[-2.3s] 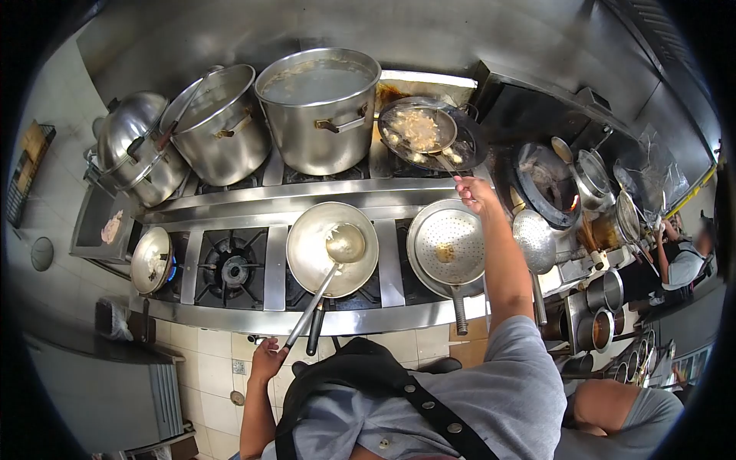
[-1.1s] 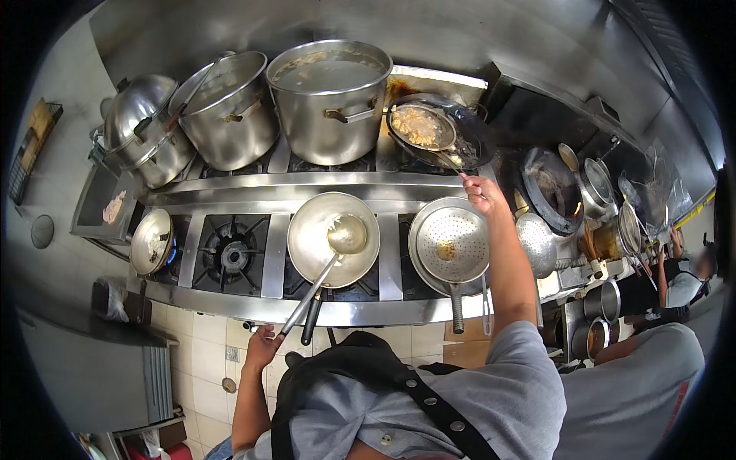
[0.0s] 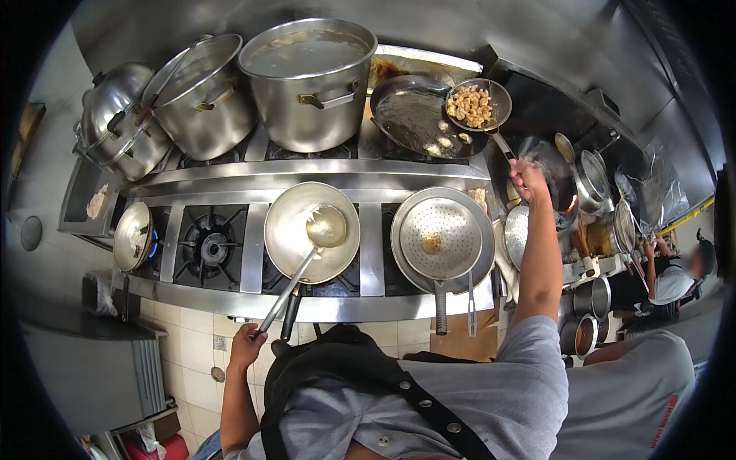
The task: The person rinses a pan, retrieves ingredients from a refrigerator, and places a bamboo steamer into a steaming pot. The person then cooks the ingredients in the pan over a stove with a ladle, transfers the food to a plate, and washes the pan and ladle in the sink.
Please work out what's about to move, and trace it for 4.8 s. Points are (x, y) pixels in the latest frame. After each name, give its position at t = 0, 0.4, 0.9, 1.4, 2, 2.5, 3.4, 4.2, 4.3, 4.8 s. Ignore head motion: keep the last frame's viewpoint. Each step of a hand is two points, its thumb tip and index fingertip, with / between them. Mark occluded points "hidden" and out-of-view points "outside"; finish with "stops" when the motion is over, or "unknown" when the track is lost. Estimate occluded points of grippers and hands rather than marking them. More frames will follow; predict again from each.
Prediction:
round mesh strainer with long handle: (478, 106) (471, 116) (438, 128) (419, 125) (423, 122) (444, 122) (444, 127) (449, 212) (440, 243) (419, 266)
long-handled steel ladle: (325, 228) (326, 228) (326, 228) (326, 228) (326, 228) (326, 227) (325, 230) (297, 237) (293, 243) (287, 257)
left hand: (265, 336)/(255, 327) (266, 335)/(255, 326) (263, 334)/(254, 325) (259, 335)/(250, 326) (257, 335)/(248, 325) (259, 337)/(251, 327) (274, 335)/(263, 323) (241, 328)/(238, 321) (239, 325)/(237, 318) (240, 333)/(244, 329)
right hand: (515, 165)/(512, 163) (524, 175)/(519, 171) (508, 182)/(503, 179) (488, 185)/(482, 181) (471, 176)/(466, 174) (471, 175)/(468, 171) (457, 174)/(455, 174) (448, 310)/(442, 311) (430, 326)/(425, 324) (400, 332)/(400, 325)

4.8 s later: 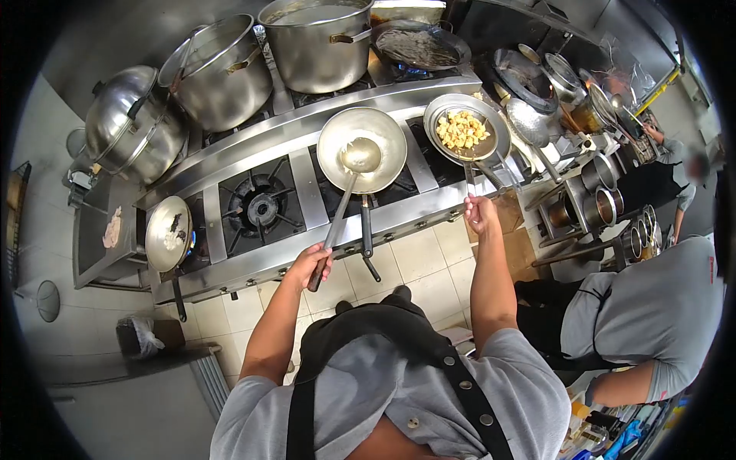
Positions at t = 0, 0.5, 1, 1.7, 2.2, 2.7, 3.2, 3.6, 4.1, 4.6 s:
round mesh strainer with long handle: (466, 135) (462, 123) (392, 123) (407, 124) (472, 33) (453, 31) (420, 34) (417, 35) (467, 22) (447, 39)
long-handled steel ladle: (361, 156) (358, 145) (337, 157) (335, 152) (358, 133) (349, 129) (353, 132) (349, 126) (349, 120) (350, 117)
left hand: (332, 251)/(332, 249) (328, 245)/(328, 235) (315, 248)/(317, 241) (315, 248)/(317, 243) (341, 250)/(343, 238) (357, 245)/(352, 231) (361, 244)/(357, 232) (342, 246)/(342, 232) (349, 241)/(345, 226) (358, 237)/(354, 222)
right hand: (471, 195)/(467, 192) (471, 207)/(468, 204) (407, 229)/(407, 224) (419, 222)/(416, 219) (488, 98)/(484, 101) (463, 72)/(464, 76) (441, 76)/(442, 77) (444, 74)/(440, 75) (487, 67)/(488, 71) (488, 77)/(485, 77)

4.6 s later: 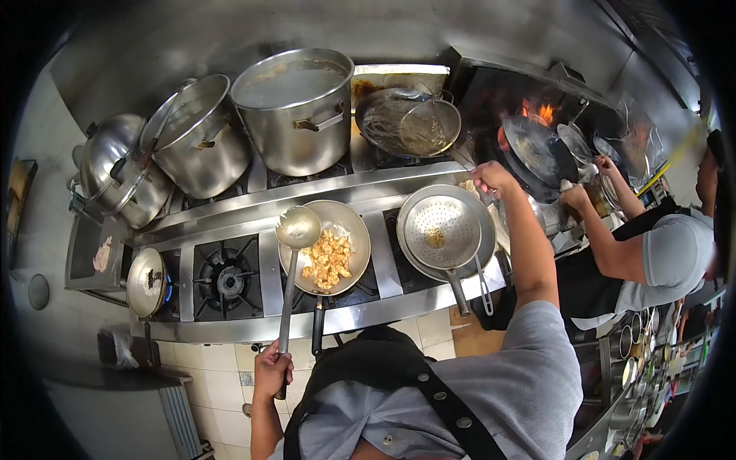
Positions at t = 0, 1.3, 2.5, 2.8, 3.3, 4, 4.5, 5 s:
round mesh strainer with long handle: (430, 128) (450, 110) (401, 123) (444, 92) (461, 114) (485, 152) (446, 228) (438, 225)
long-handled steel ladle: (299, 228) (299, 231) (296, 233) (308, 225) (332, 234) (327, 251) (312, 290) (301, 253)
left hand: (289, 356)/(288, 339) (292, 360)/(291, 344) (282, 360)/(282, 344) (294, 353)/(295, 340) (327, 357)/(332, 363) (297, 387)/(299, 372) (295, 386)/(298, 382) (312, 356)/(310, 356)
right hand: (473, 178)/(470, 177) (468, 165)/(468, 165) (439, 201)/(446, 202) (473, 179)/(473, 185) (490, 155)/(481, 158) (499, 251)/(493, 260) (436, 320)/(451, 320) (343, 349)/(344, 339)

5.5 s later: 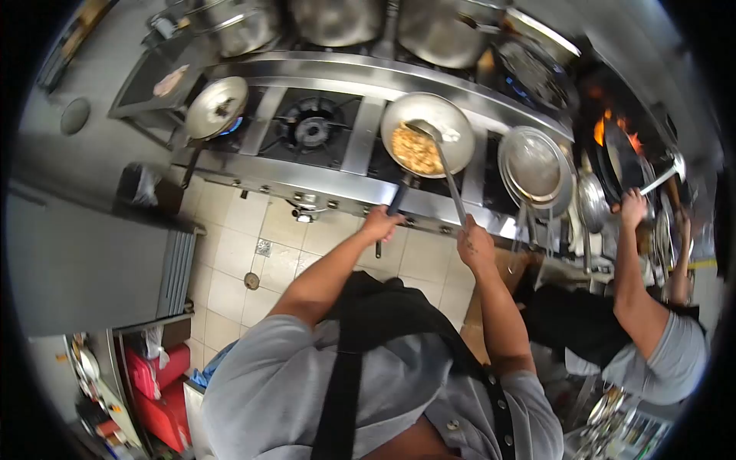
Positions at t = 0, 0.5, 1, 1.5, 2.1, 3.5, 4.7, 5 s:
long-handled steel ladle: (424, 131) (411, 148) (427, 117) (416, 123) (441, 135) (292, 299) (214, 367) (223, 359)
silver frying pan with black handle: (428, 136) (426, 140) (429, 141) (429, 143) (425, 143) (347, 304) (269, 359) (267, 360)
left hand: (403, 217)/(396, 218) (393, 211)/(385, 212) (373, 192)/(371, 201) (371, 181)/(373, 191) (359, 195)/(353, 195) (258, 292)/(256, 286) (190, 323)/(189, 318) (182, 311)/(183, 308)
right hand: (463, 232)/(469, 220) (451, 265)/(457, 252) (414, 215)/(417, 217) (406, 242)/(418, 235) (421, 247)/(426, 250) (234, 335)/(240, 327) (166, 357)/(177, 359) (165, 368)/(177, 379)

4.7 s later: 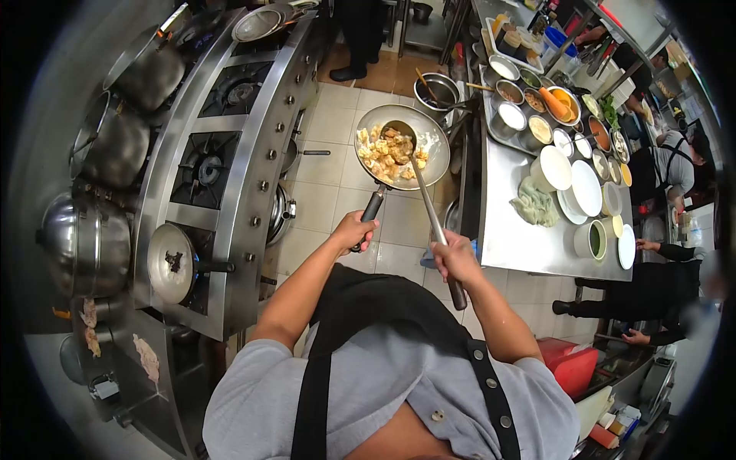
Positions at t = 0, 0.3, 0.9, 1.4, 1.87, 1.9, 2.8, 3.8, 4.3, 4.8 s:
long-handled steel ladle: (399, 137) (375, 109) (375, 139) (362, 128) (388, 132) (383, 137) (388, 107) (362, 132) (370, 153) (375, 106)
silver frying pan with black handle: (401, 147) (388, 130) (358, 140) (370, 146) (364, 131) (366, 132) (372, 134) (370, 136) (371, 148) (374, 140)
left hand: (378, 223)/(372, 226) (357, 215)/(354, 216) (338, 218)/(334, 220) (345, 221)/(341, 222) (347, 214)/(343, 214) (348, 214)/(343, 215) (344, 218)/(342, 218) (347, 220)/(345, 220) (352, 221)/(346, 222) (342, 222)/(341, 222)
right hand: (434, 245)/(432, 233) (449, 238)/(452, 210) (421, 239)/(421, 230) (406, 241)/(408, 223) (416, 240)/(418, 227) (411, 243)/(412, 233) (433, 227)/(437, 207) (415, 254)/(420, 232) (399, 235)/(392, 230) (433, 230)/(440, 205)

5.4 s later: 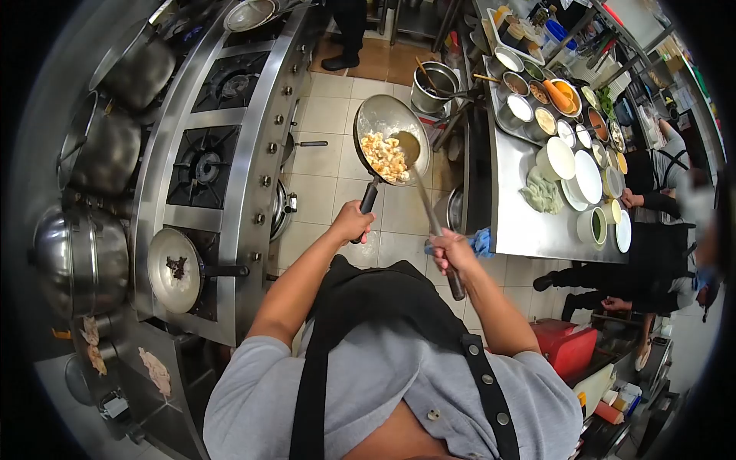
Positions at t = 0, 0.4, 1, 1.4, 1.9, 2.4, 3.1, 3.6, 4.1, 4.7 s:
long-handled steel ladle: (405, 147) (402, 124) (413, 109) (405, 106) (415, 113) (404, 120) (411, 149) (421, 102) (428, 153) (462, 104)
silver frying pan with black handle: (391, 140) (402, 143) (408, 127) (404, 132) (396, 134) (408, 142) (409, 151) (419, 134) (427, 158) (440, 123)
left hand: (375, 216)/(368, 217) (381, 218)/(375, 219) (374, 217)/(372, 216) (372, 221)/(371, 219) (368, 219)/(366, 218) (376, 227)/(372, 226) (384, 224)/(380, 224) (386, 215)/(385, 214) (398, 229)/(393, 229) (403, 206)/(400, 204)
right hand: (433, 238)/(431, 237) (441, 235)/(435, 225) (485, 221)/(487, 193) (478, 221)/(481, 195) (463, 229)/(462, 213) (455, 202)/(441, 202) (446, 231)/(435, 229) (475, 227)/(481, 204) (462, 226)/(451, 225) (490, 224)/(494, 207)

